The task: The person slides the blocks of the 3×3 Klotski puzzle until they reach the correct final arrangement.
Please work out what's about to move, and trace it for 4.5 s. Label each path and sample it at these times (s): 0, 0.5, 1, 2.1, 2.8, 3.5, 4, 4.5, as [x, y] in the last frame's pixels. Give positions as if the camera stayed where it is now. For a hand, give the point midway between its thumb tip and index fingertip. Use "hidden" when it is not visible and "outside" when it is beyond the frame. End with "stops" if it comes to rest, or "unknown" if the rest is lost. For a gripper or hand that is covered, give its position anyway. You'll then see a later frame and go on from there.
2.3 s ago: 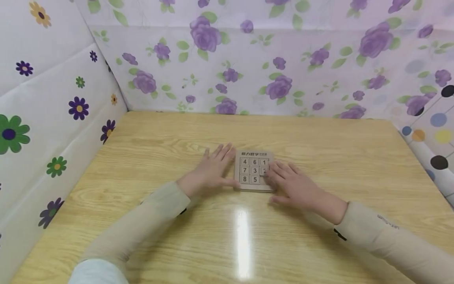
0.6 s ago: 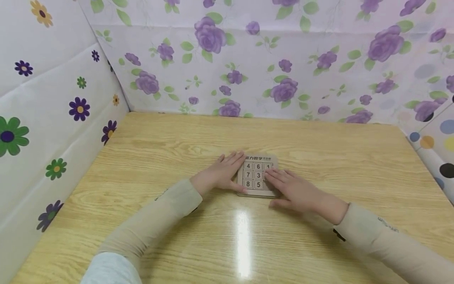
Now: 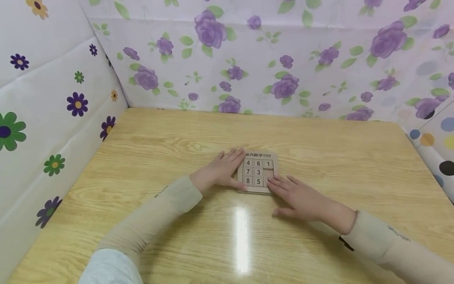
wooden tile number 2: [268, 182] [268, 182] [269, 183] hidden [269, 182] [259, 182] stops
wooden tile number 3: [258, 172] [259, 172] [267, 173] hidden [269, 172] [269, 172] [268, 175] [268, 182]
right hand: [266, 195] [257, 186] [264, 186] [256, 188] [270, 194] unknown

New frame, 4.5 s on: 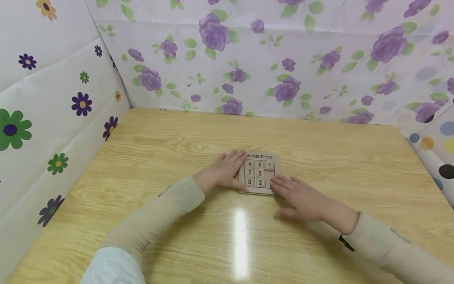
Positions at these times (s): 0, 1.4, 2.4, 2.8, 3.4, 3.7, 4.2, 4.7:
wooden tile number 4: [250, 164] [250, 164] [250, 164] [250, 164] [257, 165] stops
wooden tile number 6: [260, 165] [260, 165] [269, 166] hidden hidden hidden [270, 165] [270, 165]
right hand: [269, 195] [262, 183] [265, 178] [251, 176] [253, 177] [259, 177] [251, 183] [249, 175]

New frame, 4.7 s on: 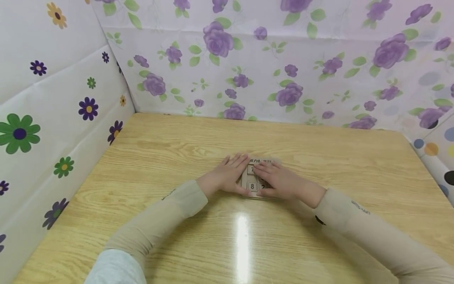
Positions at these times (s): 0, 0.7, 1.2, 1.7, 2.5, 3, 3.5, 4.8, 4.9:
wooden tile number 2: [262, 187] [262, 187] [262, 187] [262, 187] [253, 187] stops
right hand: [252, 179] [253, 192] [252, 190] [256, 190] [253, 197] [266, 198] [270, 200] stops

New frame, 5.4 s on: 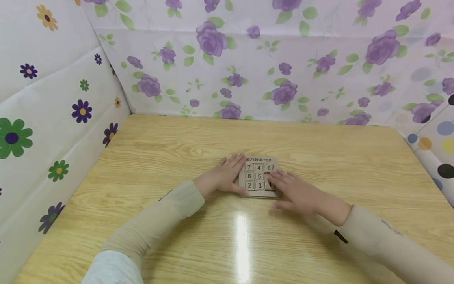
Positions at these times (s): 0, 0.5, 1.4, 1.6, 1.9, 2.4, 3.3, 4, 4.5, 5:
wooden tile number 4: [259, 168] [259, 168] [258, 168] [258, 168] [261, 168] [267, 168] hidden hidden [268, 168] [268, 168]
wooden tile number 7: [249, 167] [249, 167] [249, 167] [249, 167] [249, 167] [249, 167] [254, 167] [258, 168] stops
right hand: [265, 188] [263, 181] [256, 177] [251, 178] [254, 178] [262, 179] [248, 179] [255, 179] [248, 189] unknown

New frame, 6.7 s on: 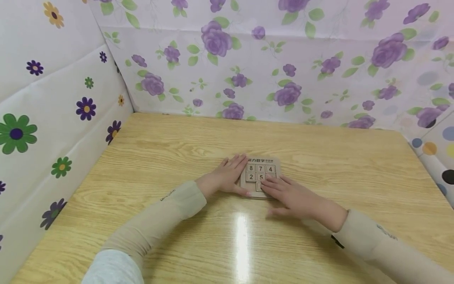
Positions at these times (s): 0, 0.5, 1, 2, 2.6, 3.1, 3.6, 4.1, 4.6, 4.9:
wooden tile number 4: [270, 169] [270, 169] [270, 169] [270, 169] [270, 169] [270, 169] [271, 170] [271, 178] stops
wooden tile number 6: [271, 177] [271, 177] [271, 177] [271, 177] [271, 180] [271, 188] stops
right hand: [260, 197] [251, 197] [259, 198] [259, 200] [265, 193] [267, 200] [263, 182] [265, 193] [259, 184] [257, 181]

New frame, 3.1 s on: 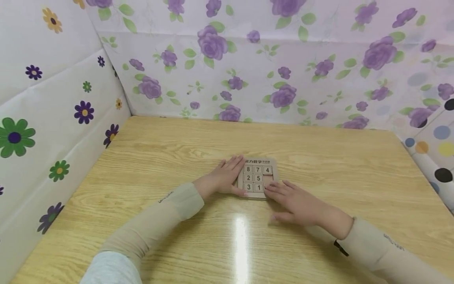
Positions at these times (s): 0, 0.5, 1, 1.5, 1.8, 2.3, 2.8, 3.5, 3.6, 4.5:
wooden tile number 7: [258, 170] [258, 170] [258, 170] [258, 170] [258, 169] [267, 169] [267, 169] hidden hidden [268, 170]
wooden tile number 8: [248, 169] [248, 169] [248, 169] [248, 169] [248, 169] [248, 169] [248, 169] [254, 169] [256, 169] [258, 169]
right hand: [264, 200] [260, 183] [262, 193] [256, 184] [254, 181] [262, 181] [258, 180] [251, 183] [253, 183] [247, 188]

